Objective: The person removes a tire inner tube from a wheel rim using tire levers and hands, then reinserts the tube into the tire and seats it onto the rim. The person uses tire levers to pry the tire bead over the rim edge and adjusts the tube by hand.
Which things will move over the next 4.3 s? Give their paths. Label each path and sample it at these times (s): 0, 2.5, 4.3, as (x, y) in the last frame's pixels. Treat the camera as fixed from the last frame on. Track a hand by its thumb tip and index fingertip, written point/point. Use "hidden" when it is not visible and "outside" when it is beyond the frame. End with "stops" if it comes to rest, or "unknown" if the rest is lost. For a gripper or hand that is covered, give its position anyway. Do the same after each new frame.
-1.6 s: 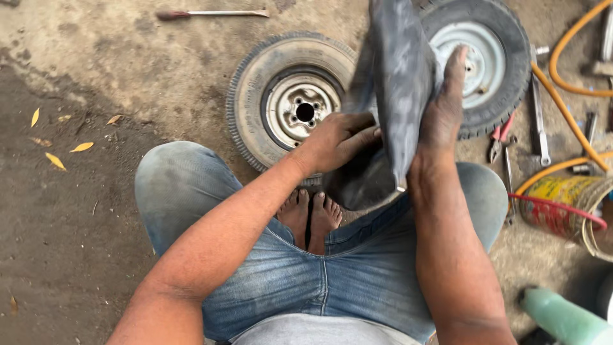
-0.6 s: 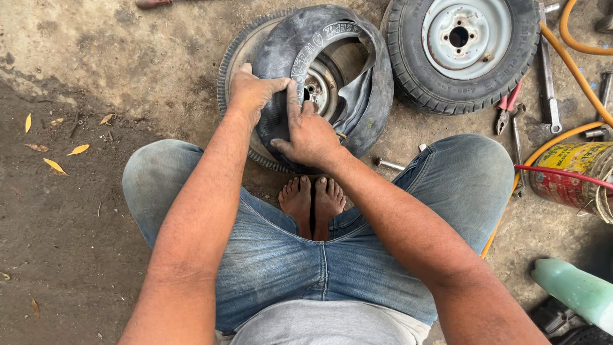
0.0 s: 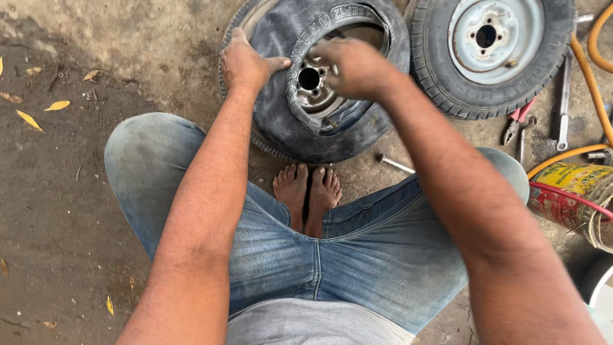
gray rubber inner tube with flap: (321, 77) outside outside
dusty tire on cream rim: (306, 79) (312, 65) (326, 31)
left hand: (287, 62)/(247, 41) (321, 142)/(314, 97) (273, 40)/(219, 19)
right hand: (323, 79)/(305, 59) (525, 102)/(531, 102) outside

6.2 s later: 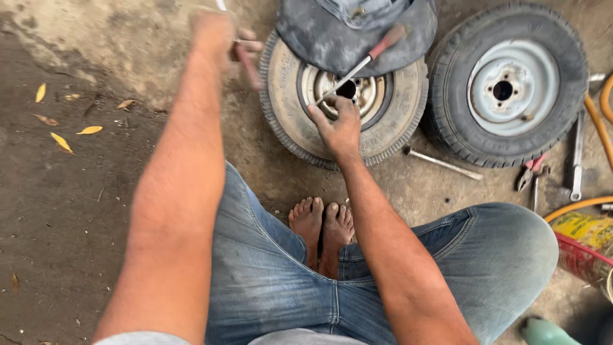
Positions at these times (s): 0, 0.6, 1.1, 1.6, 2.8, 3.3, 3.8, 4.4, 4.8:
red-handled tire lever: (235, 34) (429, 88) (392, 84) (359, 80) (379, 171) (375, 174) (374, 173) (374, 181) (382, 167)
red-handled tire lever: (362, 65) (362, 65) (362, 65) (362, 65) hidden hidden (288, 134) (302, 147) (300, 147)
left hand: (232, 15)/(233, 12) (335, 126)/(338, 121) (327, 140)/(330, 140) (335, 174)/(349, 130) (426, 58)/(422, 35) (405, 105)/(399, 105) (248, 145)/(240, 138) (270, 224)/(271, 224) (290, 197)/(293, 195)
right hand: (307, 103)/(323, 93) (538, 33)/(487, 33) unknown

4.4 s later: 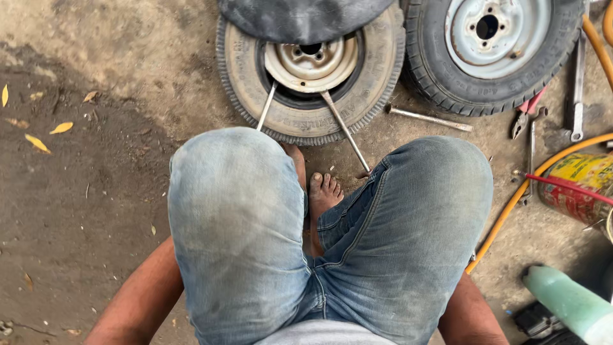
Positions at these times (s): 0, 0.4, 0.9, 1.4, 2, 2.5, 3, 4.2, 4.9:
gray rubber inner tube with flap: (305, 15) (305, 15) (305, 15) (305, 15) (305, 15) (305, 15) (305, 15) outside (304, 44)
red-handled tire lever: (351, 142) (351, 129) (360, 120) (344, 116) (344, 127) (352, 132) (354, 139) (360, 163) (360, 163)
red-handled tire lever: (263, 115) (260, 106) (258, 109) (265, 112) (248, 98) (256, 122) (263, 137) hidden (229, 149)
left hand: (249, 198)/(252, 198) (262, 168)/(267, 166) (260, 169)/(264, 167) (251, 178)/(256, 176) (231, 120)/(225, 118) (245, 189)/(248, 190) (228, 195)/(232, 199) (303, 73)/(293, 65) outside
right hand: (390, 199)/(391, 183) (402, 188)/(403, 170) (390, 125)/(395, 112) (375, 178)/(374, 173) (378, 184)/(377, 182) (387, 168)/(387, 169) (382, 175)/(382, 178) (309, 3)/outside (320, 27)/(354, 23)

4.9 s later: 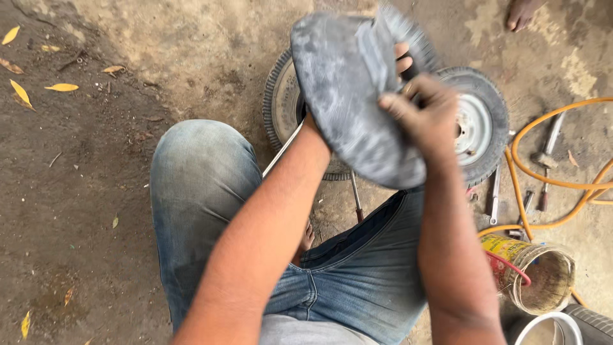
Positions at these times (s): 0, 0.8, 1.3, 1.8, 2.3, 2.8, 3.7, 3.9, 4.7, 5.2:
gray rubber inner tube with flap: (369, 101) (371, 129) (395, 138) (333, 112) (324, 107) (311, 119) (313, 110) (340, 108) (355, 106) (356, 110)
left hand: (332, 60)/(360, 58) (331, 57)/(374, 80) (361, 71)/(404, 115) (294, 30)/(328, 60) (299, 65)/(348, 94) (300, 64)/(346, 92) (294, 62)/(354, 90) (320, 61)/(367, 101) (277, 122)/(301, 127) (313, 125)/(320, 120)
right hand: (385, 94)/(404, 100) (357, 159)/(366, 140) (340, 175)/(332, 150) (329, 182)/(344, 169) (315, 183)/(302, 162) (323, 175)/(308, 154) (317, 196)/(312, 154) (318, 211)/(312, 149) (343, 147)/(345, 124) (331, 126)/(335, 116)

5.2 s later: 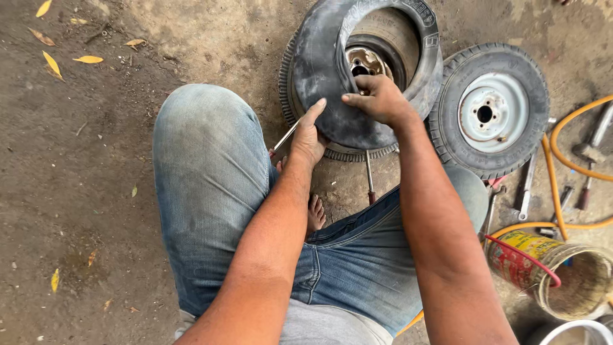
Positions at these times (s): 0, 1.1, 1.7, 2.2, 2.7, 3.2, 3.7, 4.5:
gray rubber inner tube with flap: (364, 69) (354, 76) (358, 71) (358, 73) (358, 73) (357, 72) (358, 80) (357, 87)
left hand: (325, 98)/(334, 94) (325, 105)/(311, 116) (332, 114)/(316, 123) (326, 125)/(318, 129) (325, 104)/(319, 114) (328, 115)/(322, 121) (327, 121)/(318, 132) (313, 113)/(321, 118)
right hand: (344, 101)/(350, 91) (339, 134)/(339, 112) (332, 137)/(342, 118) (335, 116)/(341, 95) (330, 111)/(335, 111) (347, 122)/(352, 118) (333, 143)/(342, 119) (337, 127)/(343, 122)

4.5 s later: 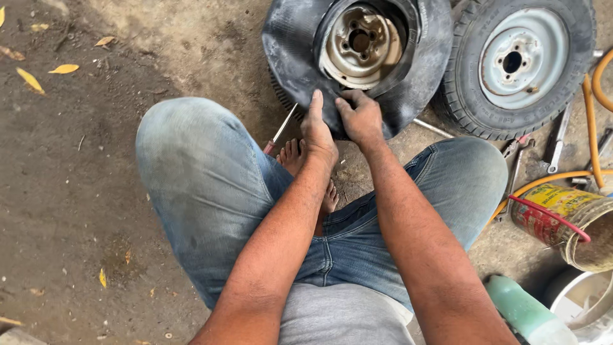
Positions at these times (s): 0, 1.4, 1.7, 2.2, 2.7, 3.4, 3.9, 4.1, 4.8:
gray rubber inner tube with flap: (356, 53) (346, 58) (334, 50) (319, 57) (323, 53) (261, 72) (274, 88) (281, 104) (246, 109)
left hand: (310, 93)/(320, 92) (307, 47)/(326, 54) (318, 30)/(335, 52) (303, 18)/(332, 40) (294, 19)/(343, 8) (194, 13)/outside (224, 66)/(326, 61) (239, 84)/(330, 80) (202, 72)/(320, 59)
right hand: (339, 102)/(345, 94) (359, 104)/(365, 103) (367, 101)/(368, 94) (354, 87)/(341, 88) (350, 89)/(357, 79) (325, 108)/(327, 97) (311, 117)/(308, 104) (278, 121)/(275, 109) (350, 138)/(359, 137)

